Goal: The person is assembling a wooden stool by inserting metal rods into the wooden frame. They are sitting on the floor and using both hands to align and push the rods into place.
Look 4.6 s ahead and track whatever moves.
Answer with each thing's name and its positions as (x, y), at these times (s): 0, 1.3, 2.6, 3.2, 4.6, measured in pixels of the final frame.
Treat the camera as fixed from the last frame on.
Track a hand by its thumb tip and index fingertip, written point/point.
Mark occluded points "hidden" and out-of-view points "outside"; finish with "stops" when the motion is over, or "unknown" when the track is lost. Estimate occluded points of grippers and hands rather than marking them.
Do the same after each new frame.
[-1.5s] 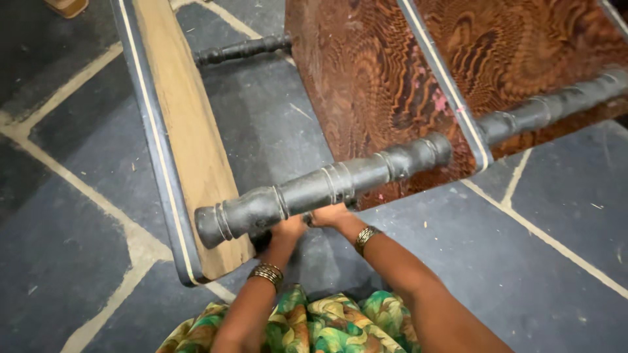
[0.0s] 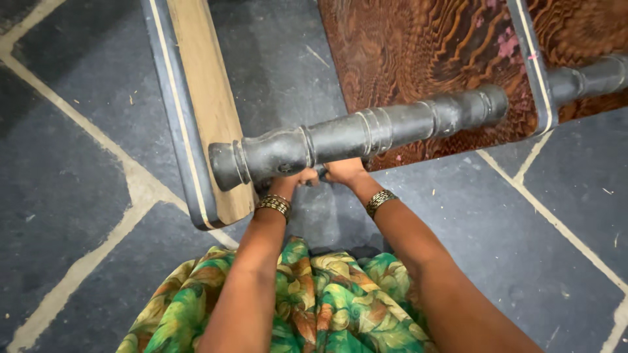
three-tier wooden stool with black legs: (412, 83) (403, 71) (341, 87) (359, 65) outside
left hand: (311, 166)/(309, 161) (313, 170)/(307, 166) (333, 167)/(318, 163) (343, 165)/(338, 152) (357, 166)/(346, 134)
right hand: (328, 172)/(328, 163) (372, 206)/(356, 194) (382, 159)/(383, 154) (381, 151)/(380, 141) (370, 150)/(372, 108)

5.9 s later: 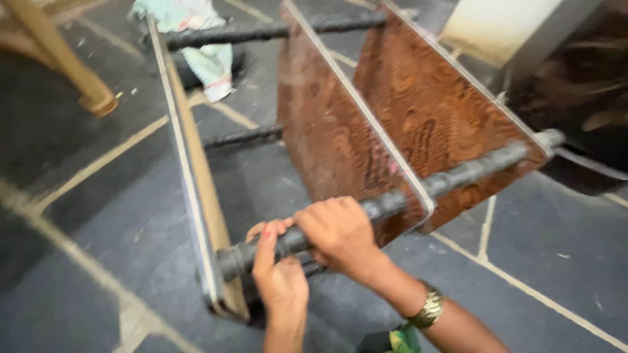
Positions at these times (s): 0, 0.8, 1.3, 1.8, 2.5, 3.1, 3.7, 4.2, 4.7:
three-tier wooden stool with black legs: (343, 147) (344, 146) (342, 140) (341, 137) (351, 140) (350, 138) (340, 134) (336, 139) (338, 139)
left hand: (268, 230)/(265, 226) (320, 256)/(318, 270) (314, 227)/(311, 201) (297, 213)/(294, 200) (347, 267)/(320, 236) (302, 248)/(306, 207) (292, 231)/(294, 225) (292, 238)/(291, 228) (310, 224)/(313, 229)
right hand: (304, 232)/(297, 216) (322, 216)/(322, 206) (315, 223)/(323, 214) (309, 242)/(312, 211) (325, 213)/(326, 202) (323, 218)/(321, 201) (317, 212)/(316, 206) (319, 224)/(312, 212) (332, 215)/(333, 212)

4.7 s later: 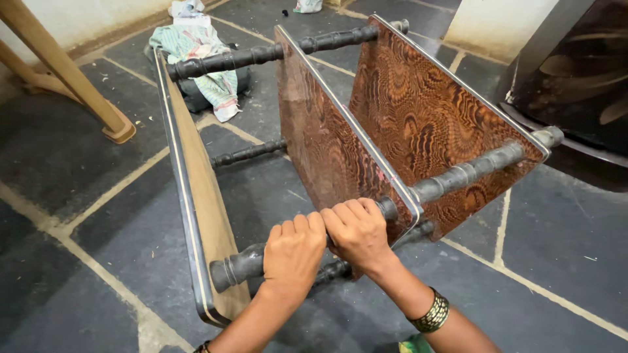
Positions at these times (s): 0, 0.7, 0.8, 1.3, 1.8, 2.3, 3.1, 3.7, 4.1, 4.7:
three-tier wooden stool with black legs: (329, 147) (333, 145) (331, 149) (334, 143) (332, 138) (347, 143) (349, 153) (348, 149) (330, 151) (325, 148)
left hand: (307, 229)/(310, 233) (309, 241)/(311, 234) (312, 236)/(314, 230) (317, 227)/(318, 228) (314, 240)/(317, 230) (332, 221)/(335, 198) (363, 237)/(346, 205) (312, 208)/(296, 195) (257, 191)/(244, 185) (396, 218)/(399, 192)
right hand: (326, 219)/(327, 216) (331, 224)/(330, 218) (330, 226)/(324, 213) (336, 219)/(335, 210) (342, 230)/(340, 218) (435, 193)/(422, 176) (449, 181)/(449, 175) (428, 188)/(423, 174) (405, 210)/(396, 189) (399, 217)/(394, 189)

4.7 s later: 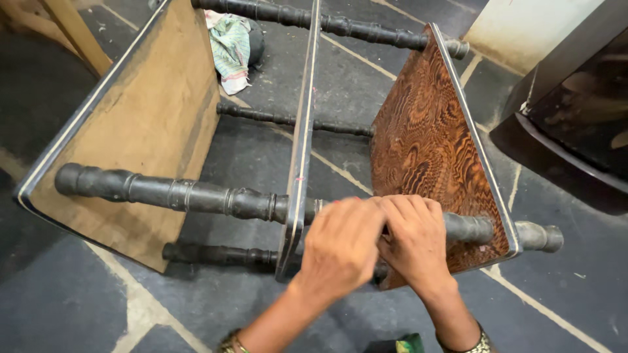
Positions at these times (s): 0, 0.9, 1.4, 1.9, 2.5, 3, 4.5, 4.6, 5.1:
three-tier wooden stool with black legs: (299, 147) (285, 145) (298, 139) (297, 136) (318, 121) (324, 134) (293, 144) stops
left hand: (371, 237)/(377, 209) (364, 238)/(360, 222) (366, 225)/(374, 197) (372, 232)/(373, 204) (378, 218)/(385, 195) (384, 208)/(389, 198) (366, 217)/(381, 195) (369, 214)/(376, 192) (366, 207)/(367, 203)
right hand: (377, 231)/(374, 201) (377, 229)/(382, 211) (384, 211)/(386, 200) (372, 212)/(382, 205) (407, 195)/(407, 181) (405, 200)/(407, 190) (384, 220)/(392, 217) (389, 214)/(394, 213) (393, 216)/(393, 197)

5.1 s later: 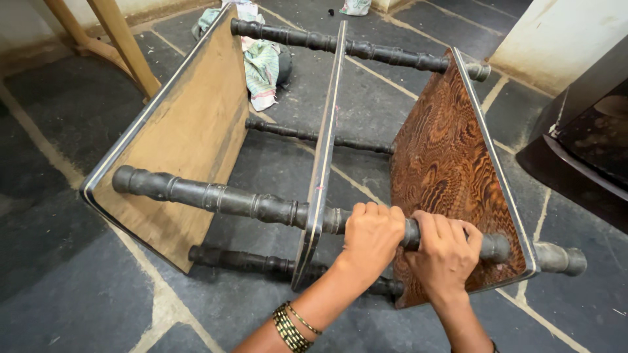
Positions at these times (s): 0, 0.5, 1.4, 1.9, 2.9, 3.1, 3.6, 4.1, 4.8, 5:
three-tier wooden stool with black legs: (324, 162) (321, 161) (316, 165) (314, 164) (344, 167) (349, 167) (338, 163) (351, 161) (336, 157) (331, 156)
left hand: (388, 225)/(389, 221) (382, 242)/(384, 229) (377, 236)/(382, 223) (377, 243)/(379, 231) (415, 270)/(405, 248) (411, 259)/(408, 242) (400, 250)/(399, 237) (404, 260)/(400, 234) (444, 263)/(429, 247) (441, 256)/(429, 236)
right hand: (414, 235)/(415, 217) (416, 240)/(412, 220) (417, 236)/(419, 226) (415, 242)/(417, 230) (551, 261)/(528, 245) (554, 238)/(526, 243) (537, 288)/(542, 254) (533, 278)/(534, 249) (537, 245)/(520, 237) (528, 231)/(514, 239)

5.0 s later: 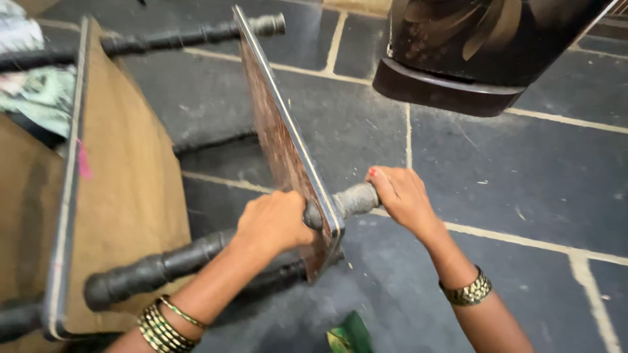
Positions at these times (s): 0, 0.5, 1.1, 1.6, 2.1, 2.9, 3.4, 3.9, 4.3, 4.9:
three-tier wooden stool with black legs: (128, 186) (128, 184) (132, 186) (109, 185) (116, 192) (127, 206) (110, 204) (112, 202) (113, 190) (119, 184)
left hand: (308, 235)/(294, 217) (302, 234)/(289, 221) (302, 234)/(291, 218) (303, 238)/(294, 218) (302, 237)/(294, 221) (312, 236)/(302, 217) (315, 240)/(308, 232) (323, 233)/(310, 215) (316, 229)/(306, 214) (321, 231)/(309, 213)
right hand: (375, 170)/(370, 181) (347, 197)/(338, 186) (348, 216)/(349, 202) (348, 199)/(346, 191) (355, 204)/(347, 188) (366, 205)/(361, 196) (350, 194)/(349, 192) (350, 204)/(355, 194) (355, 200)/(347, 194) (350, 204)/(354, 198)

